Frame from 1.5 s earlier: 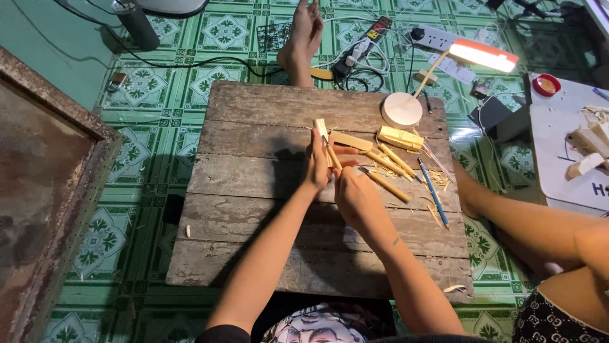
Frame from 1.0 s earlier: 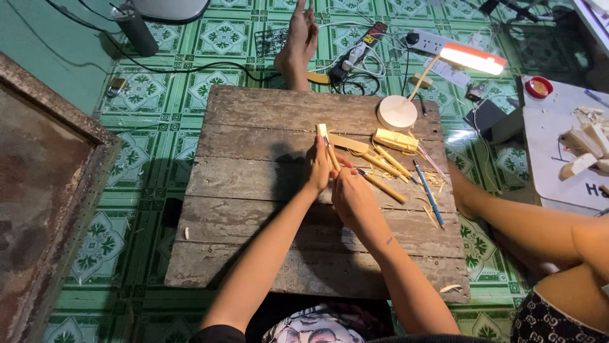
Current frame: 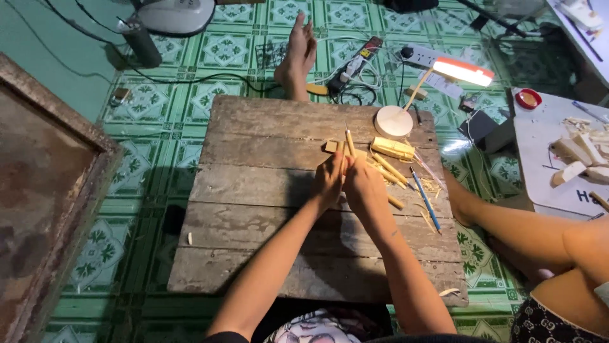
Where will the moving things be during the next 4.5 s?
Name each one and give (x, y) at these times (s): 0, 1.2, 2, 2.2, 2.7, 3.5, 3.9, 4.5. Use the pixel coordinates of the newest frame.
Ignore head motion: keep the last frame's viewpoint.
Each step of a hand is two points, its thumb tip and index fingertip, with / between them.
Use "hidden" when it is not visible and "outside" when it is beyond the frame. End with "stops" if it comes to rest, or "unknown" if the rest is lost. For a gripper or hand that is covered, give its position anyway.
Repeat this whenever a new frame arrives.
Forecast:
wooden-handled carving chisel: (351, 147) (324, 170) (325, 172) (327, 172) (327, 170) (326, 170) (317, 168) (317, 166)
left hand: (340, 149)/(349, 172) (295, 137)/(317, 149) (302, 143)/(323, 153) (308, 143)/(327, 155) (308, 142)/(327, 152) (302, 138)/(316, 146) (293, 139)/(313, 150) (291, 140)/(311, 153)
right hand: (346, 163)/(353, 171) (324, 180)/(333, 187) (318, 180)/(328, 192) (320, 190)/(331, 191) (321, 176)/(329, 190) (324, 173)/(333, 189) (321, 178)/(328, 193) (321, 183)/(324, 192)

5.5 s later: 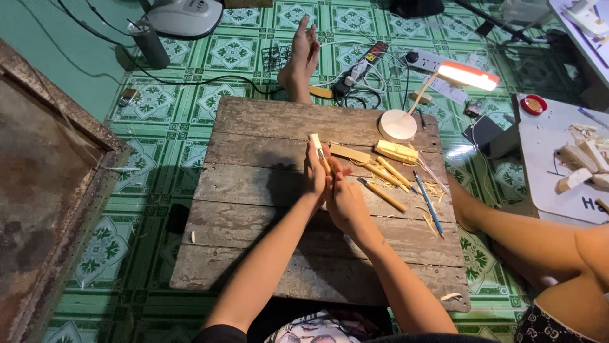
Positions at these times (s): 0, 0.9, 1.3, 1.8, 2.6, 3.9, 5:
small pale grooved wood block: (317, 149) (322, 148) (325, 148) (336, 156) (341, 162) (319, 217) (318, 218)
wooden-handled carving chisel: (326, 168) (331, 166) (336, 165) (347, 158) (367, 178) (335, 236) (332, 235)
left hand: (309, 140)/(328, 149) (322, 142)/(342, 146) (320, 139)/(344, 153) (333, 147)/(347, 159) (335, 156)/(342, 139) (329, 242)/(312, 202) (327, 242)/(311, 205)
right hand: (330, 186)/(328, 195) (329, 173)/(336, 196) (335, 171)/(336, 189) (347, 162)/(347, 180) (371, 187)/(370, 183) (341, 253)/(338, 232) (335, 250)/(338, 233)

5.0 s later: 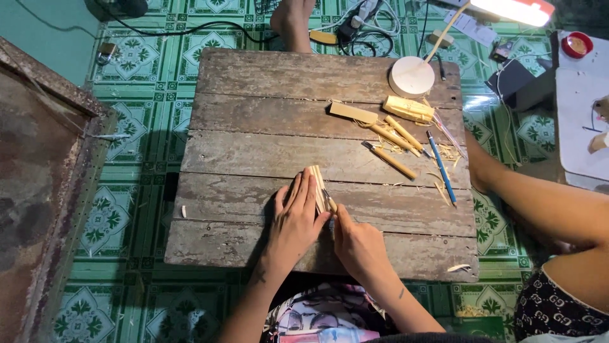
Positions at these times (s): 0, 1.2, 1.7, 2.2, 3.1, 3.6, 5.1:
wooden-handled carving chisel: (333, 206) (326, 187) (332, 197) (337, 212) (332, 208) (329, 205) (338, 186)
left hand: (328, 213)/(311, 175) (311, 206)/(311, 174) (327, 213)/(310, 175) (329, 215)/(310, 176) (330, 210)/(310, 172) stops
right hand: (337, 222)/(340, 204) (326, 202)/(332, 193) (337, 206)/(331, 194) (342, 227)/(339, 209) (337, 222)/(334, 206) (330, 217)/(330, 201) (342, 196)/(337, 185)

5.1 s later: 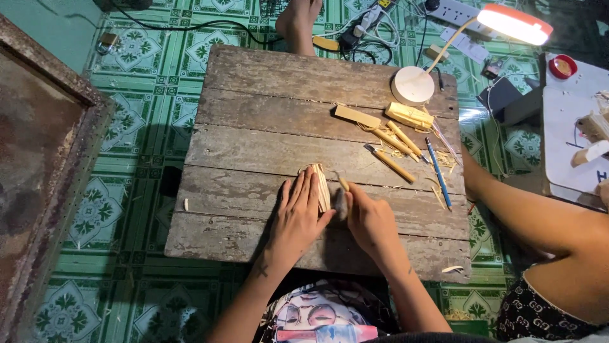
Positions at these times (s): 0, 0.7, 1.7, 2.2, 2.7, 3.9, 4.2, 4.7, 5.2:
wooden-handled carving chisel: (344, 186) (332, 182) (336, 201) (333, 201) (331, 199) (326, 178) (332, 182) (336, 205) (337, 206)
left hand: (336, 209)/(316, 172) (330, 207)/(319, 172) (331, 210)/(318, 174) (327, 210)/(320, 174) (331, 208)/(319, 176) (315, 209)/(320, 179) (314, 206)/(321, 177) (329, 212)/(317, 176) (327, 214)/(318, 178)
right hand: (348, 196)/(343, 185) (333, 195)/(334, 183) (342, 217)/(338, 196) (339, 222)/(336, 196) (341, 228)/(336, 194) (336, 203)/(331, 170) (337, 205)/(335, 174) (343, 227)/(341, 198) (343, 228)/(344, 200)

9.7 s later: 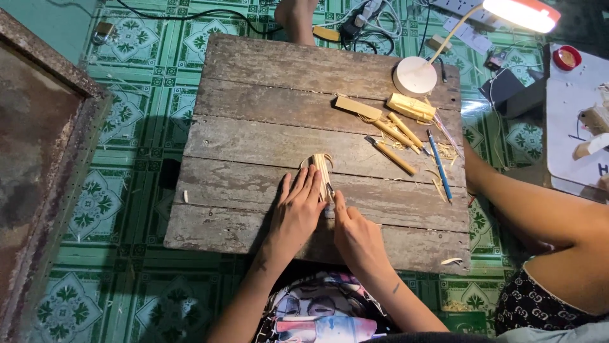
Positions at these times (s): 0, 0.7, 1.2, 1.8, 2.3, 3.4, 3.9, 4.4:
small pale grooved wood block: (322, 176) (321, 174) (323, 177) (323, 174) (325, 159) (318, 165) stops
wooden-handled carving chisel: (333, 195) (328, 176) (334, 197) (332, 188) (332, 171) (326, 176) stops
left hand: (326, 201)/(319, 170) (319, 200)/(320, 169) (326, 202)/(317, 166) (327, 201)/(319, 167) (323, 202)/(322, 180) (320, 186)/(306, 150) (312, 171)/(309, 149) (314, 170)/(308, 150)
right hand: (339, 216)/(337, 190) (335, 198)/(333, 167) (341, 216)/(338, 191) (340, 210)/(335, 181) (338, 192)/(338, 162) (333, 199)/(332, 170) (330, 200)/(331, 167) (326, 201)/(329, 165)

